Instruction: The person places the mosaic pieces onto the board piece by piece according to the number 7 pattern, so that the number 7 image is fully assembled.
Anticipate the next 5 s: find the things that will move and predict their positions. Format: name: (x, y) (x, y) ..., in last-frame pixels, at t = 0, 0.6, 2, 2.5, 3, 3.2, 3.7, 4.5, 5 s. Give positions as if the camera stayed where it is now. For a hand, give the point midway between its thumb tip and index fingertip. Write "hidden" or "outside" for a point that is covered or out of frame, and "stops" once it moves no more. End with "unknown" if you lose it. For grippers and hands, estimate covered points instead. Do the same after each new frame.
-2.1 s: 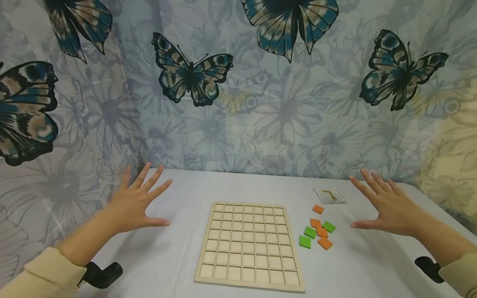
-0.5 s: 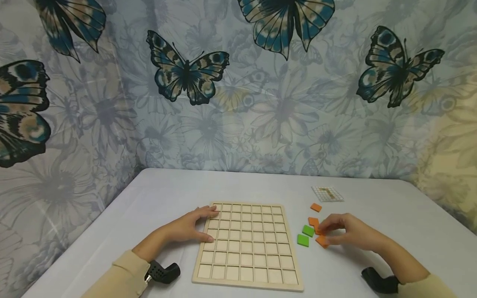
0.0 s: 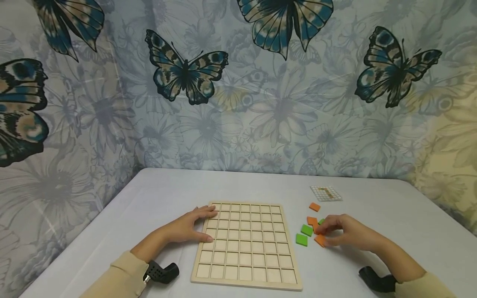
orange square mosaic tile: (321, 240) (321, 241) (320, 237) (305, 225) (288, 221) (282, 220) (268, 216) (248, 211) (240, 211)
right hand: (325, 239) (326, 241) (327, 239) (311, 228) (294, 224) (288, 223) (274, 218) (254, 213) (246, 214)

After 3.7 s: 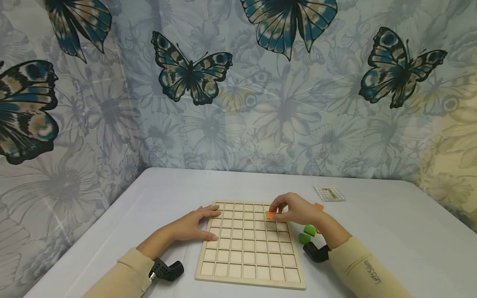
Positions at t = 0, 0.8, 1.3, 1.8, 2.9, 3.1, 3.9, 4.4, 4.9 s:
orange square mosaic tile: (271, 215) (252, 211) (244, 210) (240, 212) stops
right hand: (277, 217) (258, 213) (249, 213) (245, 215) (243, 216) (243, 216) (264, 202) (282, 207) (298, 218)

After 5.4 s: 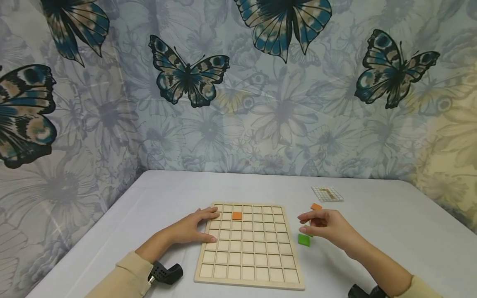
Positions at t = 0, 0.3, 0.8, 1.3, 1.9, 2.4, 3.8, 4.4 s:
green square mosaic tile: (304, 240) (304, 240) (304, 240) (304, 239) (304, 240) (304, 240) (294, 229) (285, 223)
right hand: (307, 225) (310, 228) (312, 238) (311, 242) (312, 244) (312, 245) (303, 233) (294, 226)

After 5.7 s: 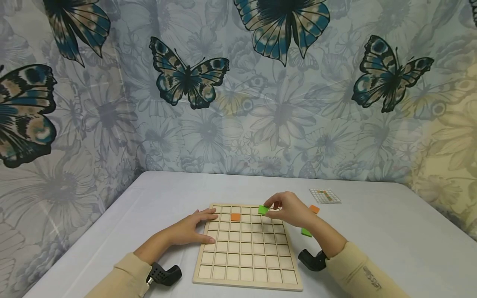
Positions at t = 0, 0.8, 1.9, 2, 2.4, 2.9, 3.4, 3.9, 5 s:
green square mosaic tile: (263, 210) (250, 207) (245, 212) (245, 213) (245, 216) stops
right hand: (271, 213) (257, 209) (252, 215) (252, 216) (253, 218) (253, 218) (253, 219) (253, 217) (295, 221)

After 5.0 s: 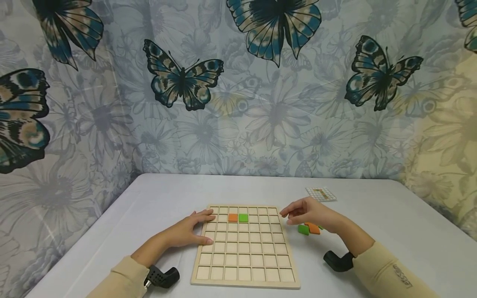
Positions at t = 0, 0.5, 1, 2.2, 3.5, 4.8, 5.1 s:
orange square mosaic tile: (315, 229) (315, 229) hidden (315, 230) (315, 228) (291, 214) (285, 212)
right hand: (291, 220) (303, 227) (313, 228) (322, 232) (323, 232) (300, 217) (293, 213)

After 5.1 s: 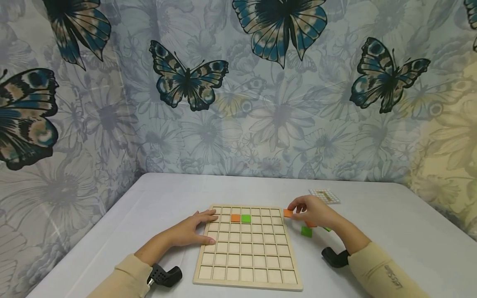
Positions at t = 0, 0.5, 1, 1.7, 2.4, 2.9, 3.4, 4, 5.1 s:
orange square mosaic tile: (288, 214) (277, 209) (268, 210) (257, 211) (255, 216) stops
right hand: (296, 215) (285, 211) (276, 211) (265, 212) (262, 218) (263, 219) (263, 220) (263, 219) (284, 209)

